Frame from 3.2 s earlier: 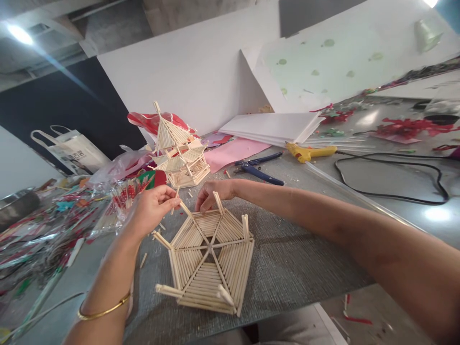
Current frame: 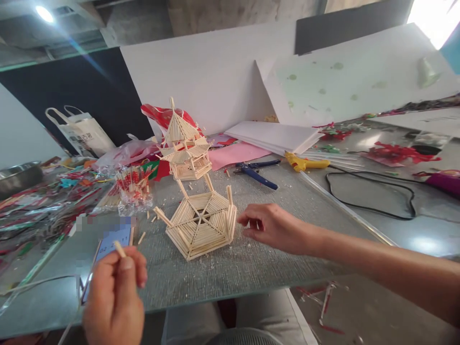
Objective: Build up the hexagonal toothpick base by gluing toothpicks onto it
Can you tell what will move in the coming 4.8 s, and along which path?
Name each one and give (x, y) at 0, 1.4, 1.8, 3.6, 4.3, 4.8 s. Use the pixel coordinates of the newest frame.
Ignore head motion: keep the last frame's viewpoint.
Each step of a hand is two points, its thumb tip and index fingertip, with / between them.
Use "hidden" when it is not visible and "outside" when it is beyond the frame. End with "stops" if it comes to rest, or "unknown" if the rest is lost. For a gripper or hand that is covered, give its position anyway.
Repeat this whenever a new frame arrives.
right hand: (248, 232)/(240, 230) (233, 236)/(223, 233) (237, 224)/(226, 219) (241, 211)/(240, 213) stops

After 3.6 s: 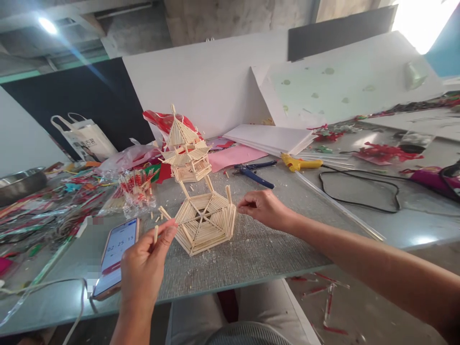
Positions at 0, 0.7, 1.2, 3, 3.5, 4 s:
short wooden stick: hidden (163, 237) (163, 236) (229, 258) (240, 262) (252, 266)
blue-handled cutters: (254, 173) (254, 173) (254, 173) (254, 173) (256, 173) (295, 180)
right hand: (240, 208)/(239, 210) (240, 207)/(241, 211) (241, 209)/(240, 213) (268, 182)/(274, 179) (245, 182)/(253, 174) (277, 171)/(283, 185)

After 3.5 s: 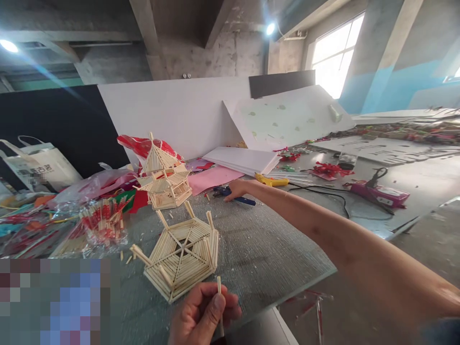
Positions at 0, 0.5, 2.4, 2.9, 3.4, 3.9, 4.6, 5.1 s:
short wooden stick: (224, 300) (236, 302) hidden hidden (245, 267) (253, 236) (232, 209) (215, 187)
blue-handled cutters: (234, 195) (266, 202) (268, 287) (268, 287) (274, 273) (287, 245) (265, 197) (254, 192)
right hand: (225, 204)/(231, 195) (251, 194)/(258, 206) (304, 317)/(295, 306) (301, 317)/(294, 306) (296, 303)/(294, 290) (290, 271)/(307, 270) (257, 215)/(276, 211) (258, 214)/(267, 210)

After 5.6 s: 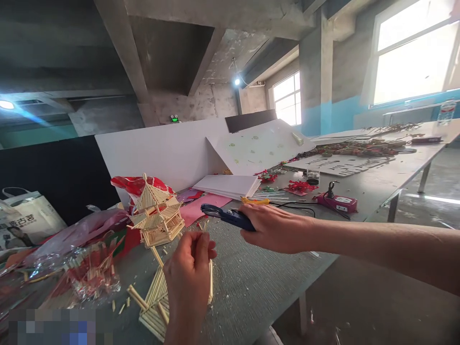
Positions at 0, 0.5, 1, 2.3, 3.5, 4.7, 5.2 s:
short wooden stick: (201, 228) (207, 234) (209, 233) (204, 216) (198, 205) (166, 258) (172, 246)
blue-handled cutters: (231, 218) (228, 234) (229, 234) (224, 216) (225, 191) (216, 231) (208, 225)
left hand: (206, 231)/(207, 240) (209, 235)/(212, 244) (213, 235)/(212, 245) (205, 220)/(206, 223) (203, 207)/(201, 214) (169, 245)/(169, 251) (171, 234)/(170, 240)
right hand: (248, 233)/(246, 227) (250, 249)/(254, 245) (251, 248)/(254, 245) (226, 228)/(240, 223) (219, 205)/(235, 210) (199, 231)/(209, 225) (176, 265)/(177, 261)

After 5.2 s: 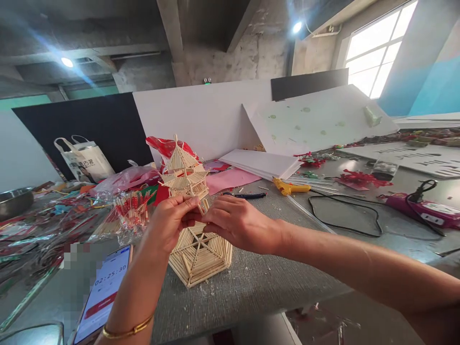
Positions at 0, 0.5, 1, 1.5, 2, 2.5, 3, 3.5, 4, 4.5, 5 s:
short wooden stick: (201, 211) (201, 233) hidden hidden hidden hidden hidden hidden hidden hidden hidden
left hand: (201, 199)/(199, 205) (209, 224)/(206, 232) (205, 241)/(205, 249) (212, 242)/(212, 250) (213, 245)/(209, 250) (212, 250)/(207, 253) (209, 251)/(212, 260) (209, 252)/(206, 258) (207, 252)/(201, 251) (207, 256)/(205, 258) (208, 258)/(213, 266)
right hand: (205, 232)/(205, 228) (232, 212)/(228, 215) (248, 250)/(245, 258) (246, 250)/(244, 258) (247, 251)/(245, 258) (245, 249)/(246, 258) (242, 252)/(239, 258) (234, 256)/(232, 256) (227, 256)/(229, 262) stops

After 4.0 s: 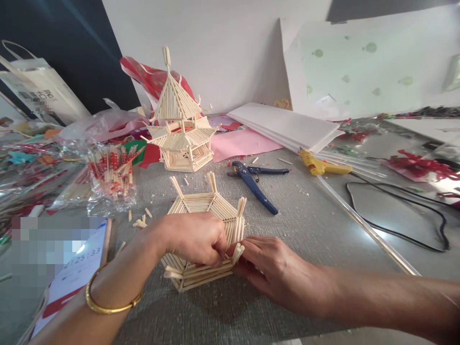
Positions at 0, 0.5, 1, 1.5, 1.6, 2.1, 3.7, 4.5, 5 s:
short wooden stick: hidden hidden hidden hidden hidden hidden outside (298, 335) (286, 308)
yellow hot glue gun: (321, 166) (321, 166) (321, 166) (321, 166) (321, 166) (321, 166) (320, 166) (356, 215) (450, 342)
left hand: (212, 260)/(204, 263) (212, 265)/(209, 271) (213, 268)/(219, 279) (211, 267)/(214, 275) (211, 267)/(216, 275) (212, 265)/(215, 274) outside (304, 328)/(299, 324) (283, 315)/(280, 314)
right hand: (240, 264)/(242, 272) (238, 263)/(241, 274) (238, 263)/(242, 273) (239, 263)/(237, 268) (240, 263)/(237, 268) (239, 264)/(238, 269) (330, 180)/(331, 172) unknown

